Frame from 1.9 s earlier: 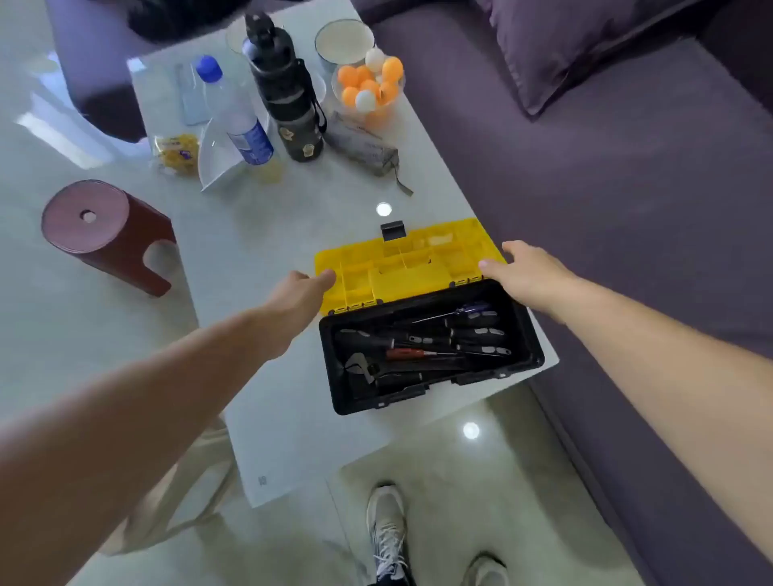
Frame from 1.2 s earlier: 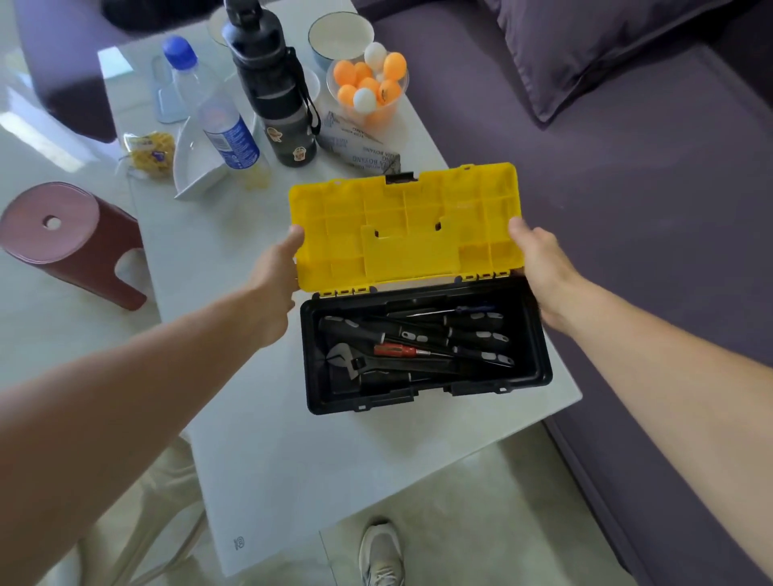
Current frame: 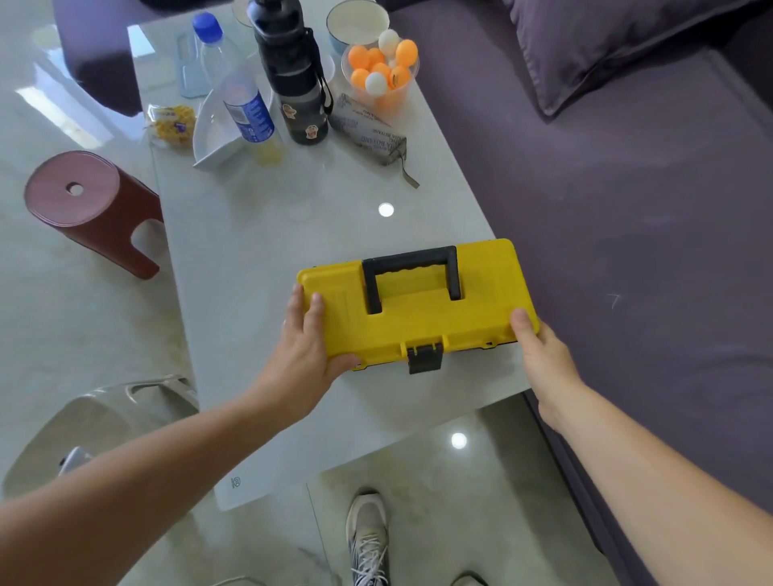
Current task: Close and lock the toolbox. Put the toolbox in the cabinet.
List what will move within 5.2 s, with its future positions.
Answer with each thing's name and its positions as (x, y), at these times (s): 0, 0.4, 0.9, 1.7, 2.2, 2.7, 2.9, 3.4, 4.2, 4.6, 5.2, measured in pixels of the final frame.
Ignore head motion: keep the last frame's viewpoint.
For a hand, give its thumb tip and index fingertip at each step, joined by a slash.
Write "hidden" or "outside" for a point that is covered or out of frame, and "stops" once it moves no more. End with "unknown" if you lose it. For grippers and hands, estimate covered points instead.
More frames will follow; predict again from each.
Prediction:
yellow and black toolbox: (418, 304) (419, 306) (414, 306) (411, 311) (427, 346) hidden hidden hidden hidden hidden hidden
left hand: (356, 355)/(314, 292) (370, 341)/(322, 287) (390, 349)/(377, 252) (403, 273)/(397, 258) (468, 317)/(453, 319) unknown
right hand: (520, 304)/(525, 310) (441, 342)/(438, 372) (421, 334)/(415, 353) (449, 314)/(486, 267) (471, 338)/(498, 294) unknown

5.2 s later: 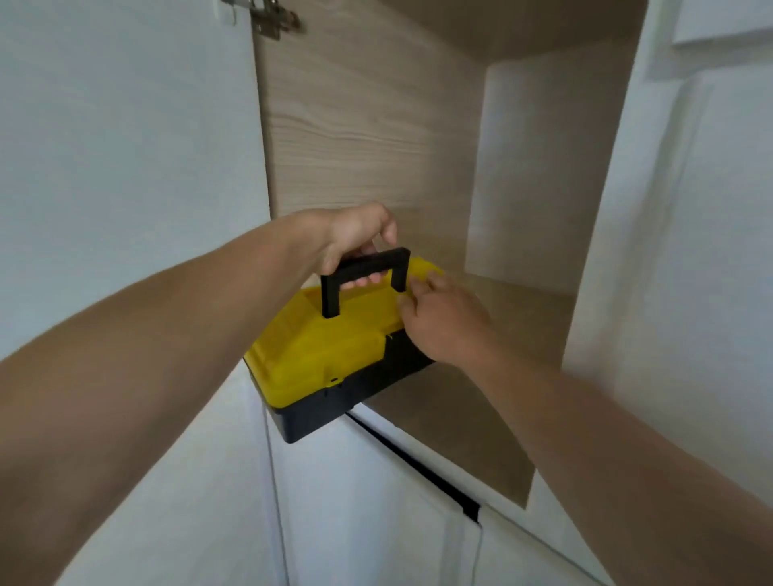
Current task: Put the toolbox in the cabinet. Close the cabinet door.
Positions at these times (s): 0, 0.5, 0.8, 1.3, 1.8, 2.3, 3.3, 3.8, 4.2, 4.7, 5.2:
yellow and black toolbox: (350, 344) (403, 322) (412, 328) (400, 320) (435, 301) (440, 293) (327, 356) (327, 356) (327, 356) hidden hidden
white cabinet door: (127, 157) (127, 157) (127, 157) (127, 157) (127, 157) (127, 157) outside outside (142, 270) (389, 160) (395, 176)
left hand: (394, 245)/(384, 276) (437, 259)/(435, 269) (445, 263)/(436, 267) (369, 321)/(382, 298) (413, 310)/(417, 282) (367, 336)/(368, 294) outside outside (208, 576)/(254, 493) (502, 451)/(547, 367) (515, 446)/(558, 352)
right hand: (402, 291)/(410, 284) (444, 291)/(451, 286) (448, 301)/(452, 300) (375, 337)/(382, 306) (438, 316)/(432, 285) (418, 317)/(423, 284) outside unknown

